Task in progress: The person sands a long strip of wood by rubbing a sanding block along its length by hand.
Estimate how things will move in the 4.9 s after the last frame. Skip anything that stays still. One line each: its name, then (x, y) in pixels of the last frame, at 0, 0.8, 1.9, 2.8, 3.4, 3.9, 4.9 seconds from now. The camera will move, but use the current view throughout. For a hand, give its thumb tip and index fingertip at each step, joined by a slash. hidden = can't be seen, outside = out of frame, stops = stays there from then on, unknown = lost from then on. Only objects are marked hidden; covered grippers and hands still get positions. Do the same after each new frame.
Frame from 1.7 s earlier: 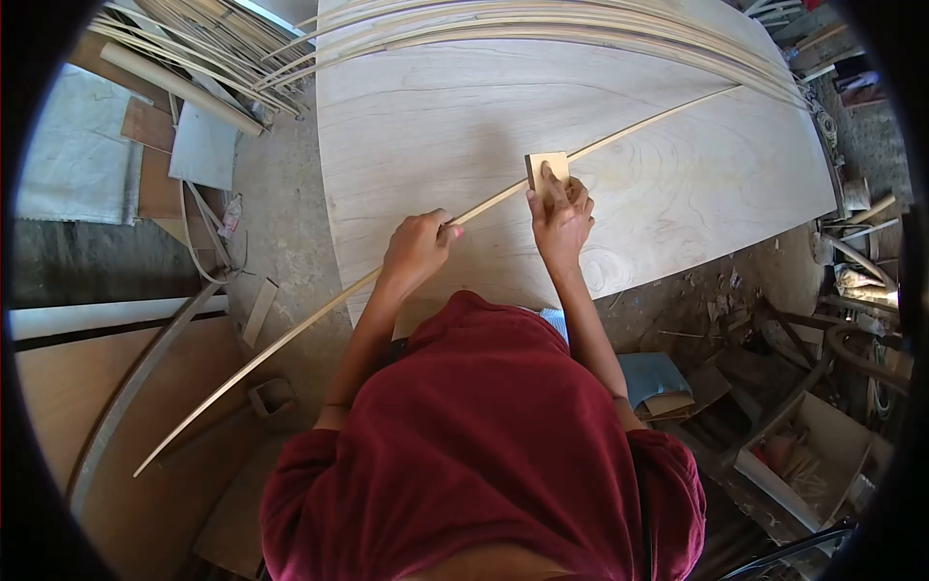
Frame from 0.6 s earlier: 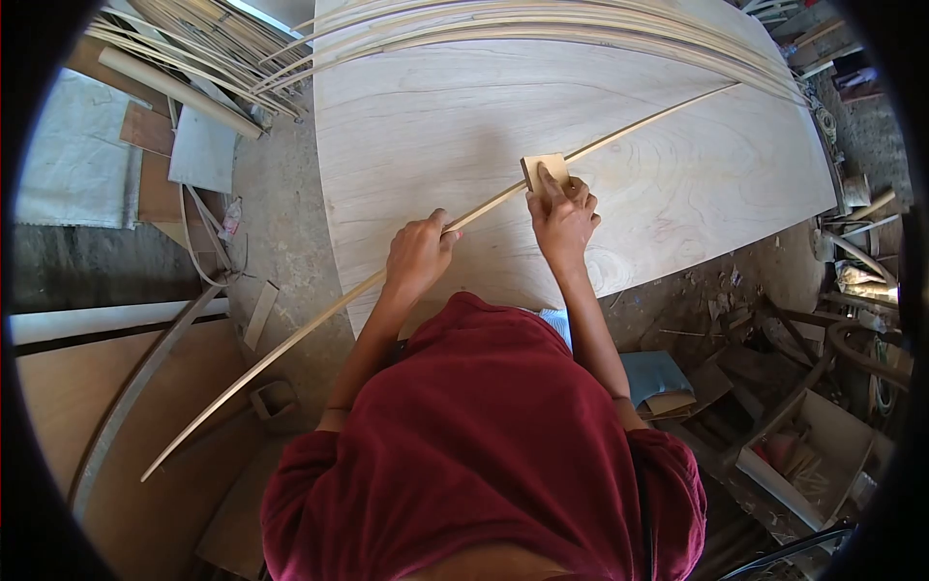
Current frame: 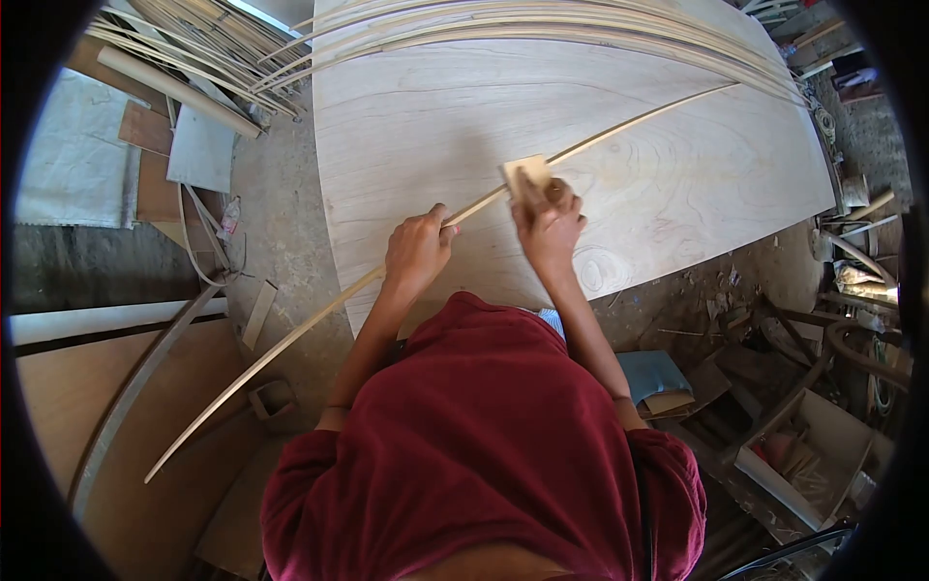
wooden sanding block: (527, 177) (488, 193) (526, 179) (479, 199) (489, 191) stops
left hand: (454, 230)/(445, 222) (450, 226)/(441, 216) (450, 225)/(447, 224) (443, 216)/(447, 208) (454, 221)/(450, 204) (451, 214)/(452, 208) (451, 212)/(453, 203)
right hand: (516, 208)/(523, 174) (484, 227)/(484, 189) (513, 208)/(522, 174) (470, 236)/(470, 197) (481, 227)/(485, 190) (479, 232)/(481, 195) (481, 225)/(484, 187)

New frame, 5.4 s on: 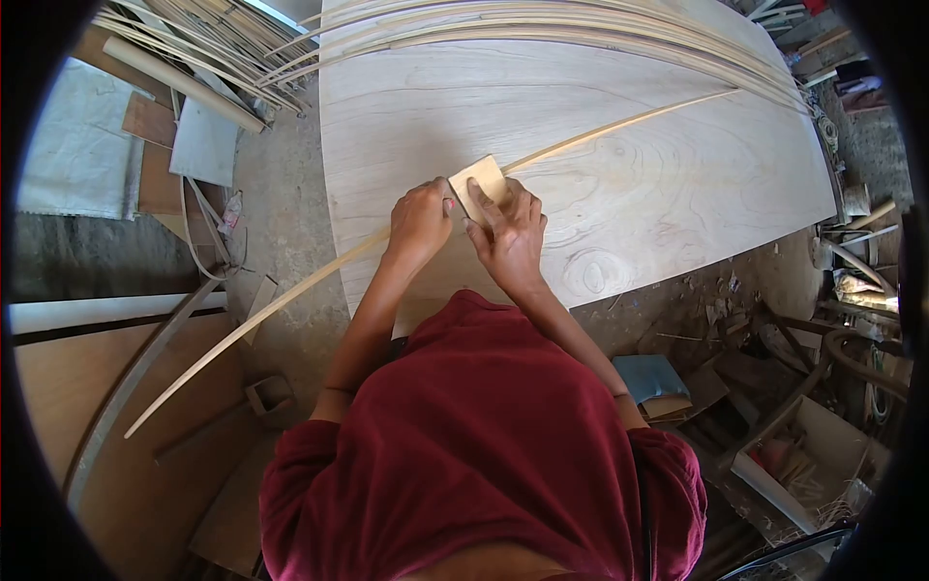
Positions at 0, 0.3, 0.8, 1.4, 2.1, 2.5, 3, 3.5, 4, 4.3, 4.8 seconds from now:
long thin wooden strip: (453, 198) (462, 207) (460, 204) (464, 200) (473, 203) (473, 205) (463, 202) stops
wooden sanding block: (479, 186) (545, 166) (528, 167) (541, 170) (518, 180) (550, 169) (544, 170) (545, 168) (540, 171) (496, 185) (486, 190)
left hand: (448, 199)/(444, 194) (459, 214)/(451, 209) (441, 213)/(443, 205) (453, 199)/(448, 201) (465, 209)/(457, 208) (458, 210)/(459, 208) (449, 207)/(445, 210) (451, 207)/(446, 211) (450, 208)/(441, 208) (454, 208)/(455, 191) (452, 204)/(453, 199)
right hand: (475, 221)/(478, 181) (528, 193)/(542, 161) (510, 199)/(520, 166) (527, 200)/(538, 167) (507, 214)/(513, 177) (536, 195)/(548, 164) (529, 195)/(540, 164) (530, 194)/(541, 164) (523, 201)/(533, 169) (487, 221)/(491, 184) (484, 222)/(486, 185)

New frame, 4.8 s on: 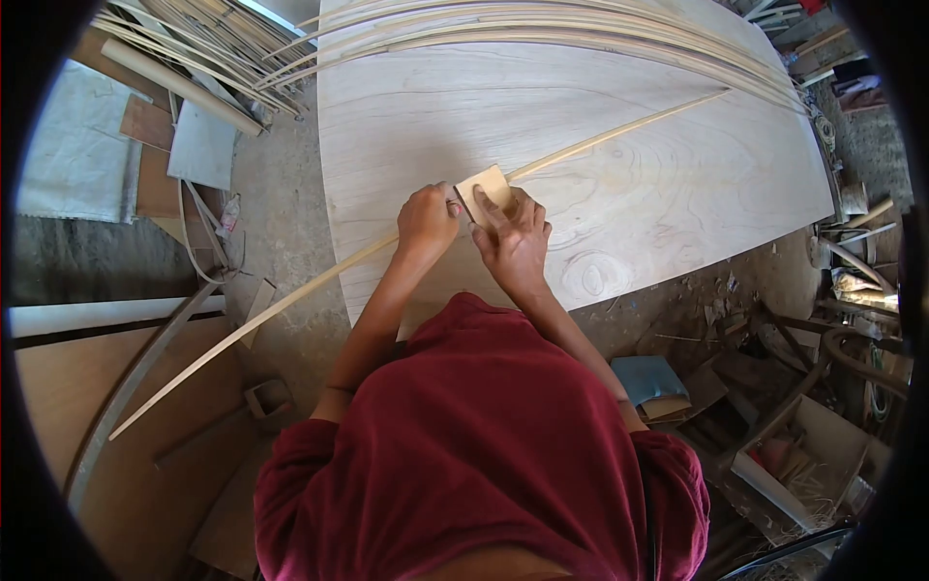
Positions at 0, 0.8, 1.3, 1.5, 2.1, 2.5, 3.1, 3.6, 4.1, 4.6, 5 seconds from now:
long thin wooden strip: (460, 205) (467, 205) (471, 198) (466, 197) (470, 202) (470, 202) (480, 205) stops
wooden sanding block: (485, 193) (537, 176) (542, 175) (501, 186) (516, 181) (498, 193) (516, 183) (517, 181) (519, 183) (528, 181) (514, 188)
left hand: (451, 207)/(451, 202) (448, 211)/(452, 202) (455, 206)/(468, 196) (454, 202)/(464, 186) (458, 211)/(464, 200) (463, 206)/(465, 192) (468, 211)/(476, 205) (466, 215)/(464, 213) (466, 220)/(479, 189) (467, 213)/(480, 197) (469, 209)/(481, 190)
right hand: (483, 225)/(485, 188) (520, 201)/(533, 170) (523, 202)/(536, 170) (493, 219)/(500, 182) (502, 212)/(514, 178) (487, 227)/(492, 191) (499, 215)/(512, 179) (502, 215)/(508, 180) (504, 217)/(515, 180) (508, 214)/(518, 177) (500, 220)/(508, 185)

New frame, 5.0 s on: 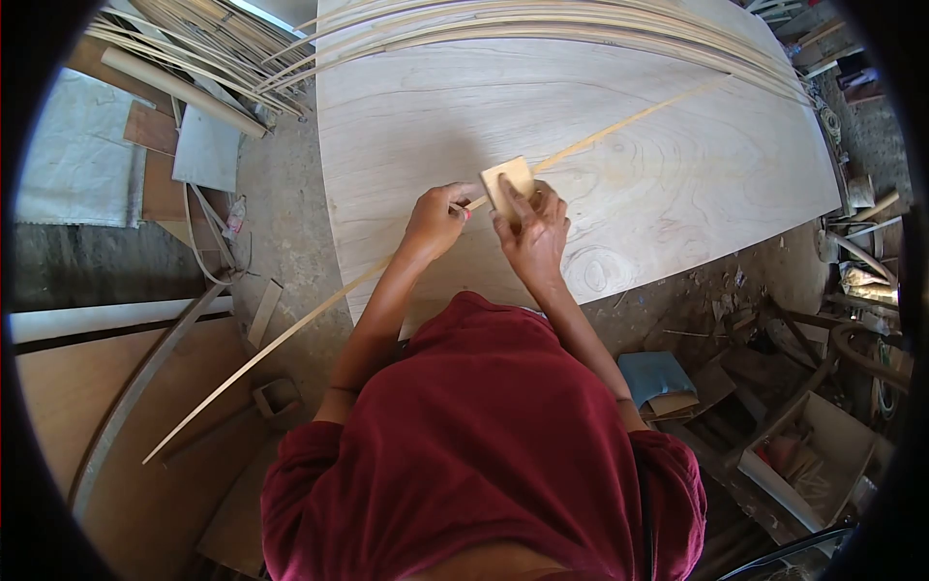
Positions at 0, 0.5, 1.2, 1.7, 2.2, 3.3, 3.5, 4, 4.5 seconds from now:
wooden sanding block: (509, 184) (499, 181) (538, 171) (501, 188) (499, 190) (498, 186) (542, 168) stops
left hand: (466, 207)/(477, 187) (463, 207)/(473, 204) (462, 213)/(475, 192) (458, 206)/(472, 192) (460, 204)/(468, 198) (462, 214)/(469, 206) stops
right hand: (497, 217)/(503, 182) (485, 215)/(495, 178) (517, 199)/(534, 165) (488, 220)/(499, 183) (487, 225)/(494, 188) (483, 220)/(499, 182) (515, 190)/(542, 160) (515, 190)/(541, 160) (522, 194)/(537, 161)

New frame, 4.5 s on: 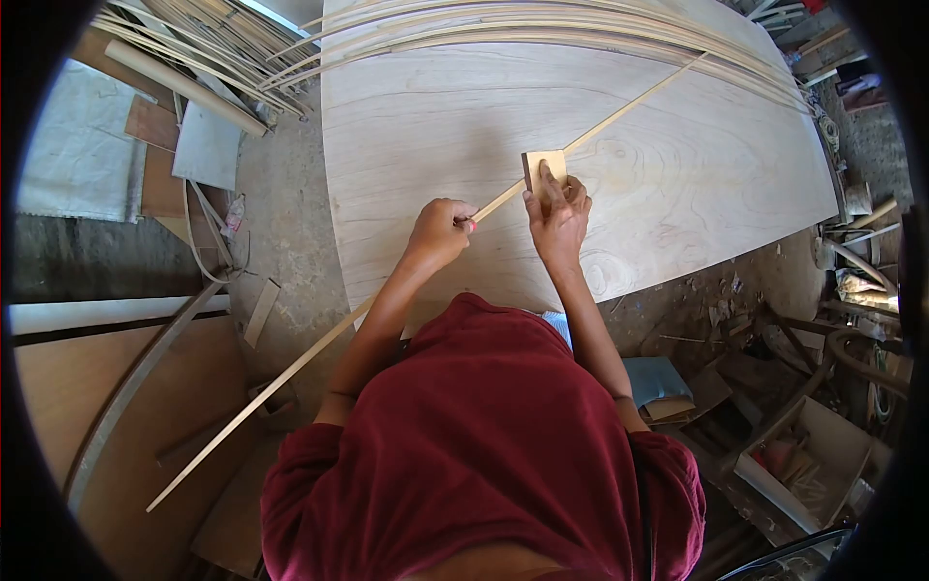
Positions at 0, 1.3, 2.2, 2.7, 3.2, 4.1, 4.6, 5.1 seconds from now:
wooden sanding block: (544, 173) (512, 187) (498, 195) (495, 188) (491, 192) (514, 182) (522, 177) (532, 175)
right hand: (528, 198)/(543, 166) (499, 218)/(509, 183) (488, 232)/(494, 193) (489, 222)/(494, 182) (480, 230)/(485, 190) (505, 213)/(515, 177) (510, 210)/(519, 174) (521, 202)/(532, 167)

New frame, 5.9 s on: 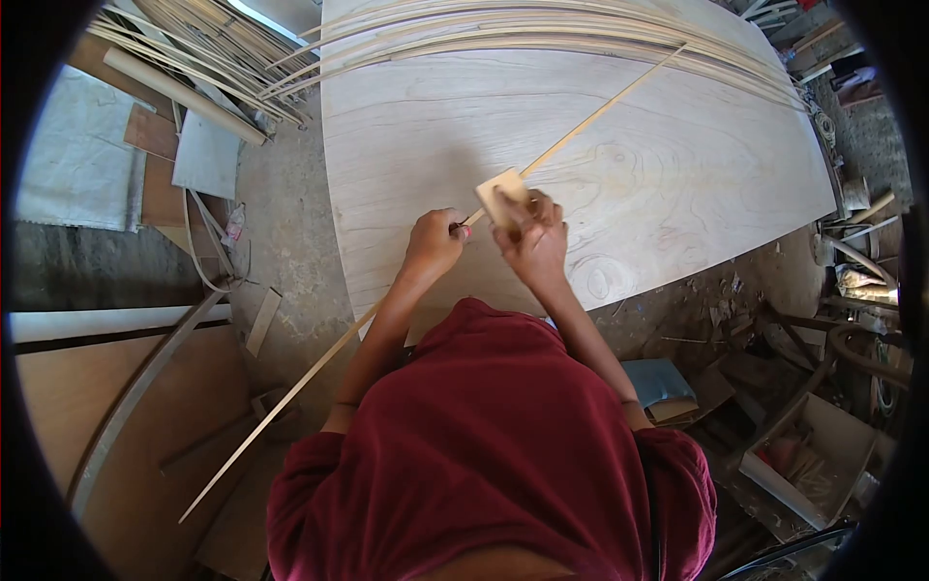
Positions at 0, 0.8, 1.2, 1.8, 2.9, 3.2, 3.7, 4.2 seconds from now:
wooden sanding block: (504, 196) (520, 190) (533, 184) (533, 187) (529, 182) (512, 185) (502, 195) (492, 203)
right hand: (494, 234)/(495, 195) (514, 221)/(522, 184) (520, 213)/(529, 179) (524, 216)/(533, 182) (519, 214)/(525, 180) (506, 216)/(510, 179) (498, 231)/(498, 193) (486, 239)/(483, 202)

